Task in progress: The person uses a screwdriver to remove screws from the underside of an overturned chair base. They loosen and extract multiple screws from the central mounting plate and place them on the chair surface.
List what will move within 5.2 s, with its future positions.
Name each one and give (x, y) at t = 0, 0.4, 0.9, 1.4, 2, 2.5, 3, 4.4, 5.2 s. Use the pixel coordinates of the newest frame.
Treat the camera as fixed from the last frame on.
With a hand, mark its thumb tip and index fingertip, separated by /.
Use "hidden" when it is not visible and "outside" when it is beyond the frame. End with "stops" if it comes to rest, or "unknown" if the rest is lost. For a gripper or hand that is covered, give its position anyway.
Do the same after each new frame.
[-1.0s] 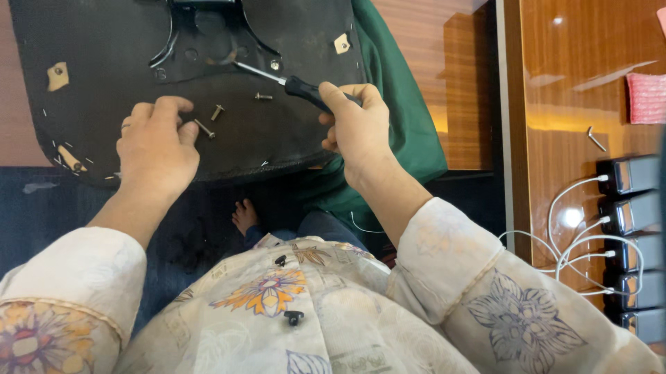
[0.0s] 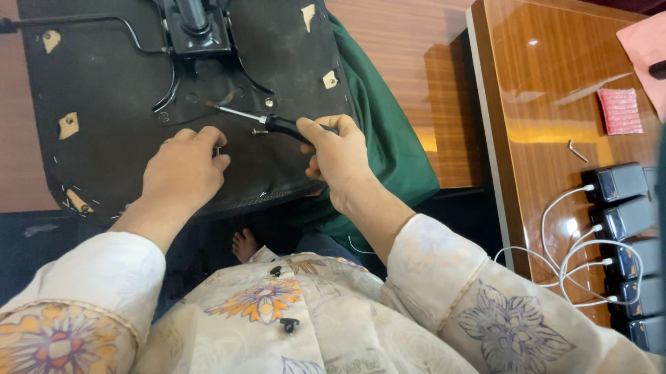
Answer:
black-handled screwdriver: (274, 123) (271, 126) (270, 125) (268, 126) (269, 126) (267, 126) (271, 119) (183, 132) hidden
silver screw: hidden hidden hidden (188, 146) (167, 113) (163, 112) (160, 111) (151, 139) (174, 138)
left hand: (225, 159)/(219, 141) (209, 141)/(206, 134) (222, 181)/(212, 168) (179, 132)/(174, 127) (164, 118)/(161, 105) (168, 113)/(164, 106) (165, 122)/(163, 96) (149, 162)/(146, 134) (175, 168)/(168, 128)
right hand: (301, 121)/(313, 129) (300, 126)/(311, 135) (299, 127)/(309, 135) (298, 129)/(308, 136) (300, 128)/(308, 137) (299, 127)/(307, 135) (304, 125)/(311, 133) (206, 138)/(195, 101) (129, 126)/(109, 82)

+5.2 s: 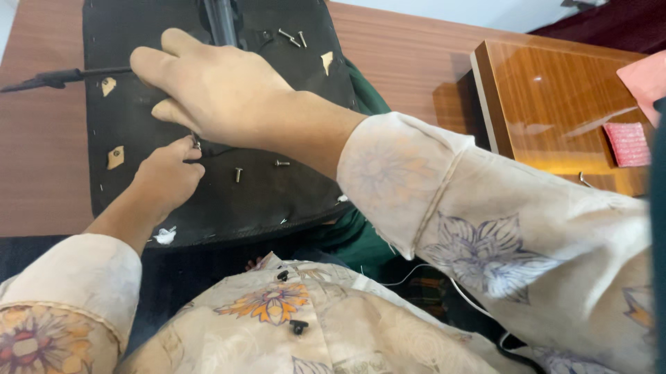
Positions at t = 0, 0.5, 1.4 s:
left hand: (197, 170)/(193, 137) (196, 153)/(188, 144) (221, 167)/(214, 150)
right hand: (168, 112)/(157, 75) (165, 132)/(116, 88) (192, 138)/(144, 94)

